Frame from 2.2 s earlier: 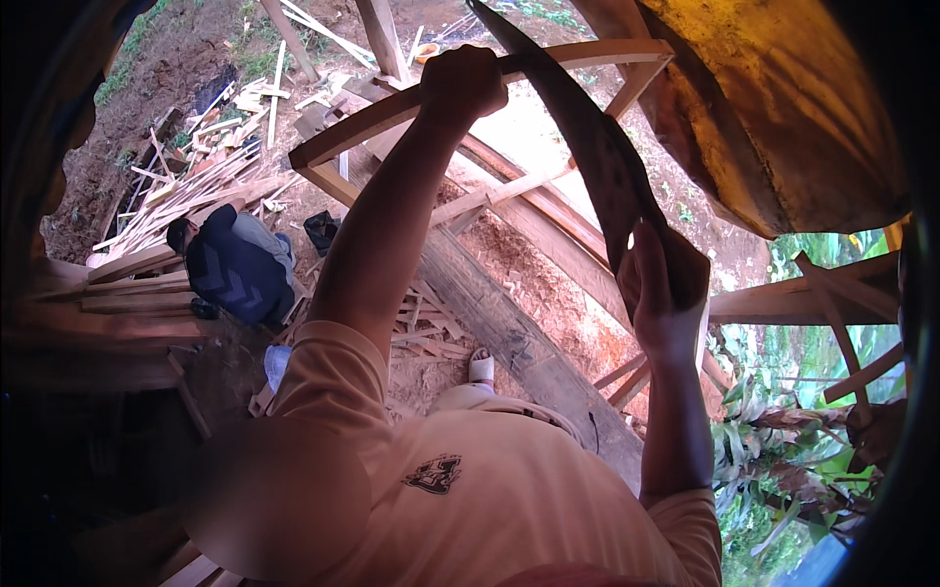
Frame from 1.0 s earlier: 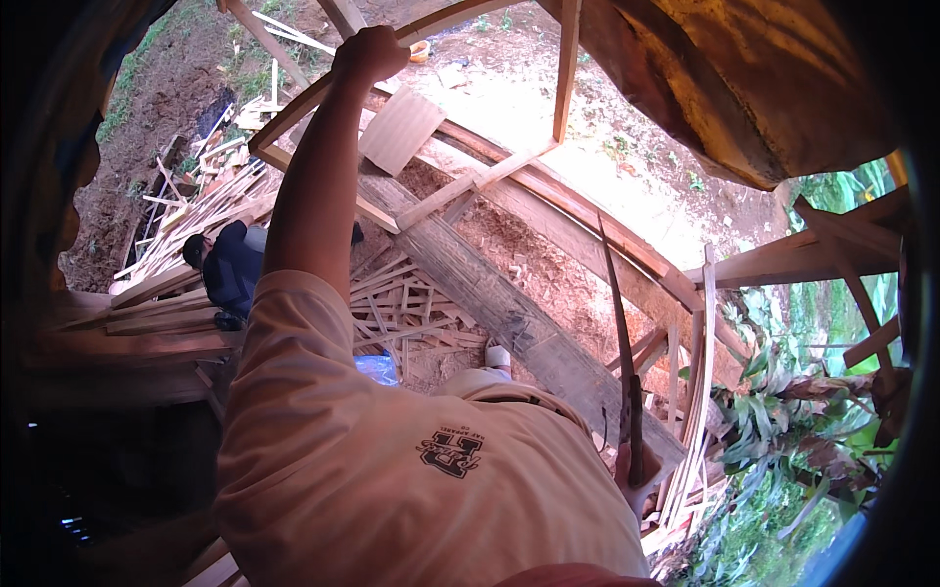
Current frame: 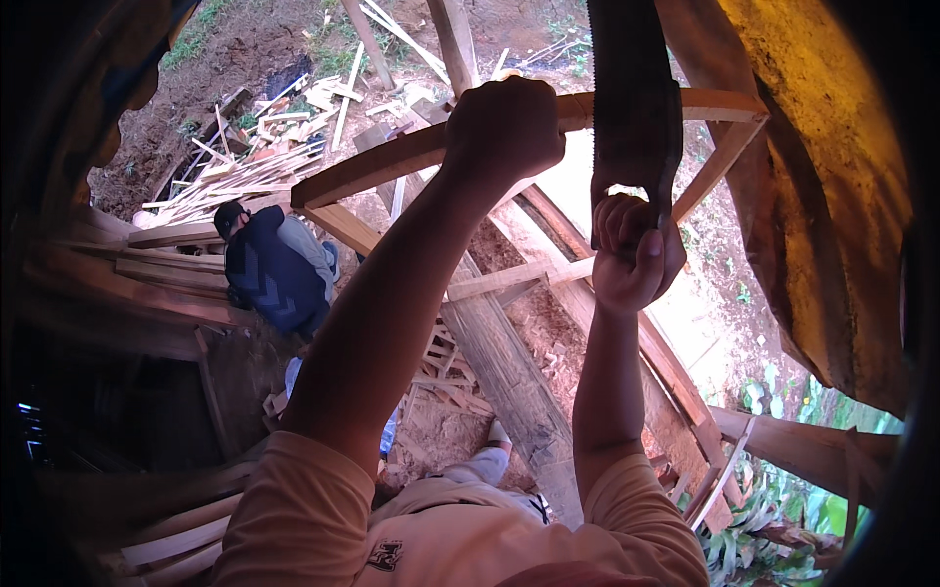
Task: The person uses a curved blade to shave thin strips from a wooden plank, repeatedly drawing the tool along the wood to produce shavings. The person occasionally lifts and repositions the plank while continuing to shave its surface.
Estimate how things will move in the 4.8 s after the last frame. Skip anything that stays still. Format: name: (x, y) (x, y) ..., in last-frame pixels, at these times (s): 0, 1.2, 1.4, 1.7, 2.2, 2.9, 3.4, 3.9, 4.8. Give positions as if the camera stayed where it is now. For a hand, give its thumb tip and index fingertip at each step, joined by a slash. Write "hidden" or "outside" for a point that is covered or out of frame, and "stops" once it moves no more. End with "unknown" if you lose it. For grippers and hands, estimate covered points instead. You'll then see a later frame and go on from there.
hand saw: (634, 95) (600, 342) (576, 472) (673, 446) (671, 197) (712, 412) (669, 278) (697, 510) (724, 574)
wooden frame of joined slats: (477, 129) (493, 102) (460, 85) (489, 107) (515, 141) (535, 162) (527, 174) (490, 156) (479, 246)
left hand: (544, 130)/(528, 114) (526, 111)/(516, 102) (505, 96)/(493, 81) (538, 119)/(520, 103) (560, 145)/(553, 138) (583, 171)/(574, 160) (581, 186)/(575, 174) (543, 163)/(524, 139) (576, 258)/(512, 224)
right hand: (656, 239)/(623, 240) (582, 492)/(576, 480) (571, 545)/(570, 551) (609, 569)/(615, 566) (697, 228)/(686, 274) (700, 486)/(683, 485) (663, 345)/(650, 353) outside outside

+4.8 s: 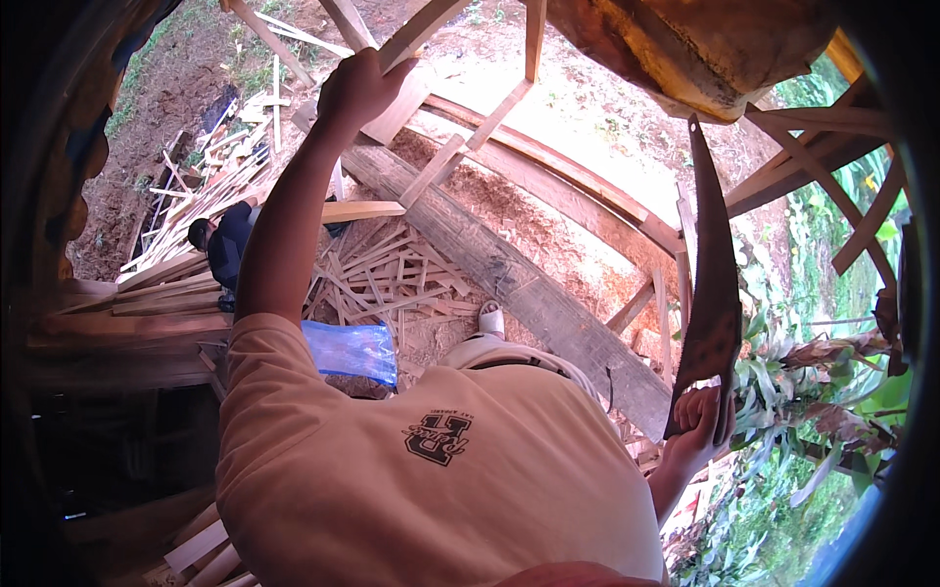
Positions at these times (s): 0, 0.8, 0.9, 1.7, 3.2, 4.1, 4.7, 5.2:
hand saw: (715, 286) (693, 270) (688, 267) (644, 278) (551, 190) (538, 76) (498, 65) (528, 60)
wooden frame of joined slats: (360, 81) (260, 212) (260, 223) (315, 154) (359, 123) (379, 108) (364, 93) (385, 82)
left hand: (411, 63)/(377, 69) (285, 188)/(268, 214) (284, 204)/(270, 231) (349, 131)/(330, 167) (392, 111)/(376, 121) (402, 93)/(384, 109) (386, 82)/(377, 102) (406, 67)/(396, 86)
right hand: (716, 386)/(702, 415) (712, 355)/(705, 388) (711, 348)/(705, 382) (670, 349)/(666, 379) (579, 223)/(588, 243) (549, 92)/(566, 97) (506, 83)/(514, 88) (528, 79)/(542, 85)

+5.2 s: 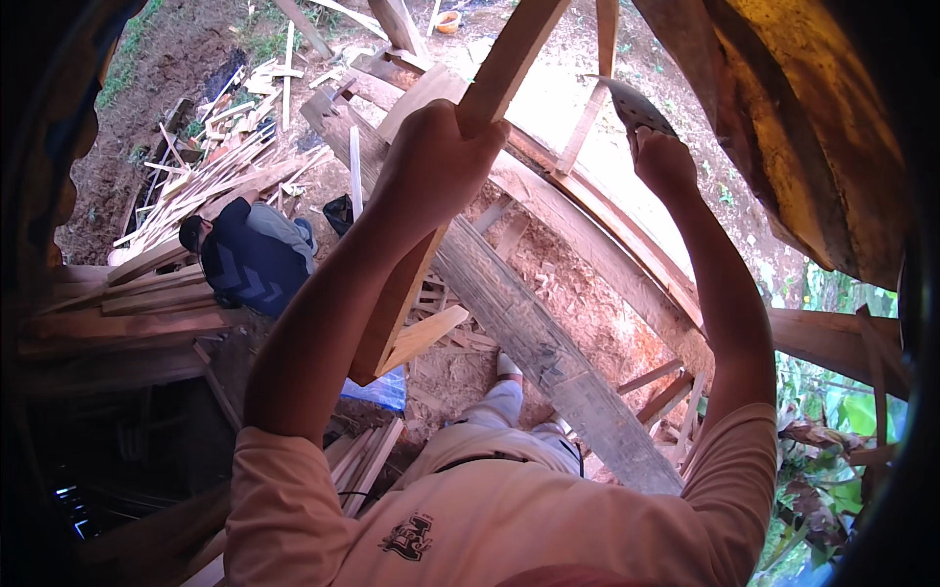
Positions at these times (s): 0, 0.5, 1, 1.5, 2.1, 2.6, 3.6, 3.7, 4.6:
hand saw: (634, 109) (640, 128) (615, 113) (618, 127) (611, 168) (638, 216) (677, 357) (673, 361) (687, 407)
wooden frame of joined slats: (458, 139) (519, 118) (499, 76) (483, 66) (499, 65) (515, 72) (528, 191) (524, 211) (546, 278)
left hand: (501, 124)/(475, 148) (564, 106)/(530, 125) (542, 64)/(511, 83) (519, 54)/(492, 81) (527, 62)/(504, 85) (551, 75)/(520, 90) (555, 198)/(526, 191) (555, 216)/(528, 212) (572, 282)/(550, 276)
right hand: (631, 136)/(644, 147) (634, 163)/(640, 171) (614, 151)/(617, 155) (622, 171)/(625, 176) (618, 193)/(621, 178) (642, 241)/(651, 233) (668, 424)/(663, 433) (668, 429)/(663, 436) (672, 468)/(664, 477)

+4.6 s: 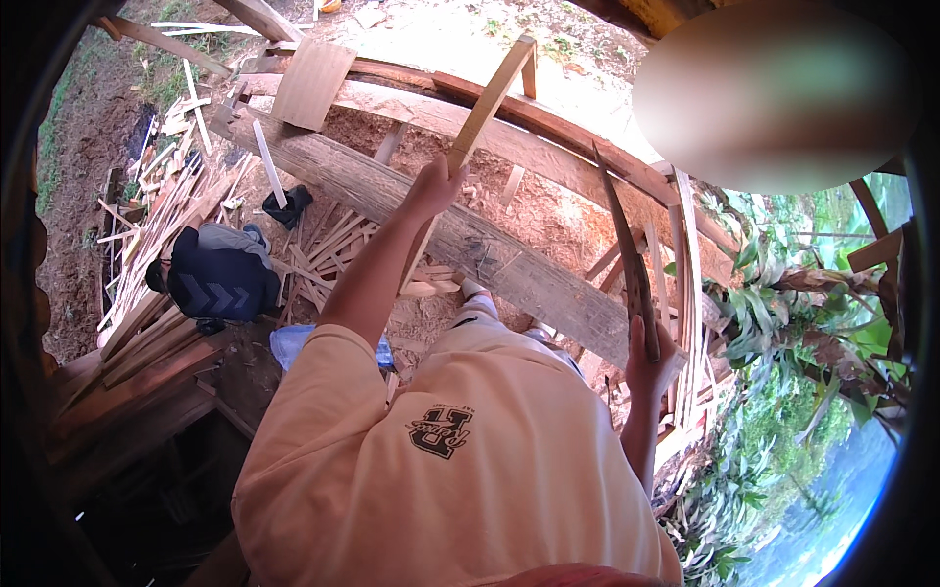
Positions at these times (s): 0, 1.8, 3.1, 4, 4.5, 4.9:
hand saw: (630, 252) (567, 230) (575, 208) (557, 203) (543, 197) (542, 187)
wooden frame of joined slats: (445, 176) (493, 210) (491, 213) stops
left hand: (469, 171)/(451, 174) (508, 206)/(494, 208) (513, 203)/(495, 210) (510, 201)/(490, 200) (503, 201)/(483, 200) (500, 207)/(485, 210)
right hand: (637, 322)/(635, 336) (616, 281)/(628, 290) (642, 256)/(658, 273) (608, 243)/(635, 257) (595, 225)/(622, 239) (595, 208)/(619, 220)

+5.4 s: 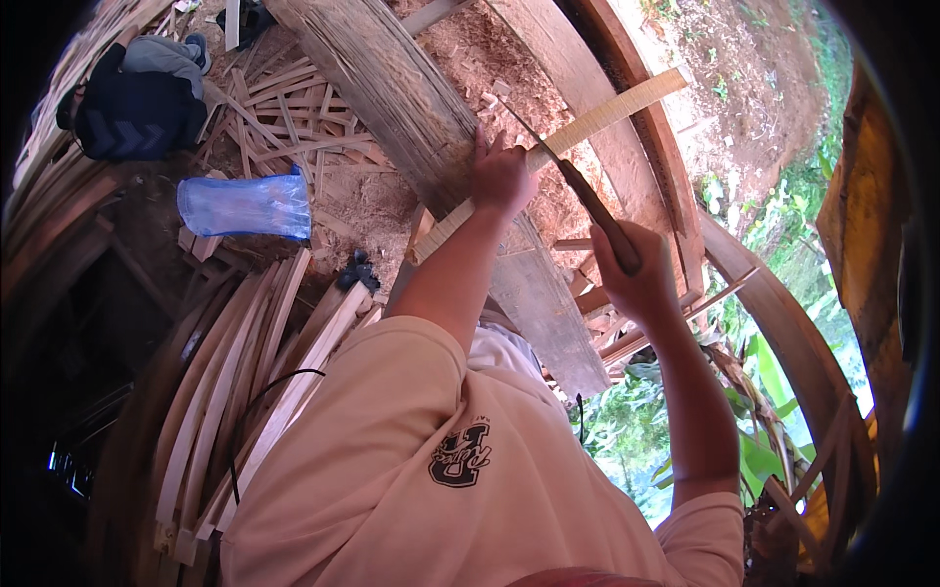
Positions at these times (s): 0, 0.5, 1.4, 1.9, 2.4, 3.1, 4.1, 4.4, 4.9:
hand saw: (566, 169) (559, 155) (638, 271) (653, 302) (652, 309) (655, 317) (655, 316) (653, 295) (623, 248)
right hand: (597, 233)/(608, 258) (602, 213)/(604, 228) (676, 356)/(672, 376) (685, 411)/(689, 433) (675, 415)/(678, 425) (679, 423)/(681, 414) (680, 422)/(686, 428) (674, 408)/(684, 422) (661, 325)/(660, 344)

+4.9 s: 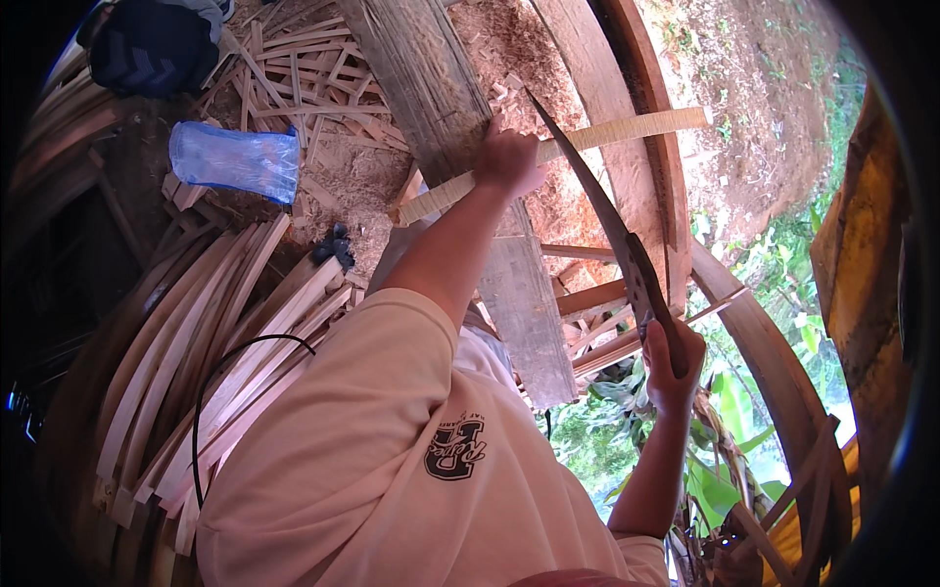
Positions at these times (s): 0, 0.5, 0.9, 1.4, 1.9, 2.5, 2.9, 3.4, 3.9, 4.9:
hand saw: (620, 242) (599, 199) (558, 118) (559, 116) (561, 156) (590, 311) (590, 344) (586, 266) (601, 276) (587, 287)
wooden frame of joined slats: (511, 161) (511, 162) (507, 175) (476, 176) (446, 180) (294, 199) (145, 274) (71, 344) (78, 226) (397, 101)
left hand: (540, 166)/(527, 159) (537, 162)/(526, 155) (535, 176)/(530, 169) (534, 178)/(529, 159) (497, 185)/(487, 161) (329, 140)/(317, 110) (75, 162)/(77, 159) unknown
right hand: (652, 325)/(647, 346) (625, 255)/(628, 283) (570, 162)/(571, 184) (587, 157)/(581, 171) (571, 211)/(576, 221) (575, 360)/(576, 373) (547, 391)/(550, 402) (523, 326)/(536, 318) (545, 337)/(561, 329) (498, 345)/(506, 345)

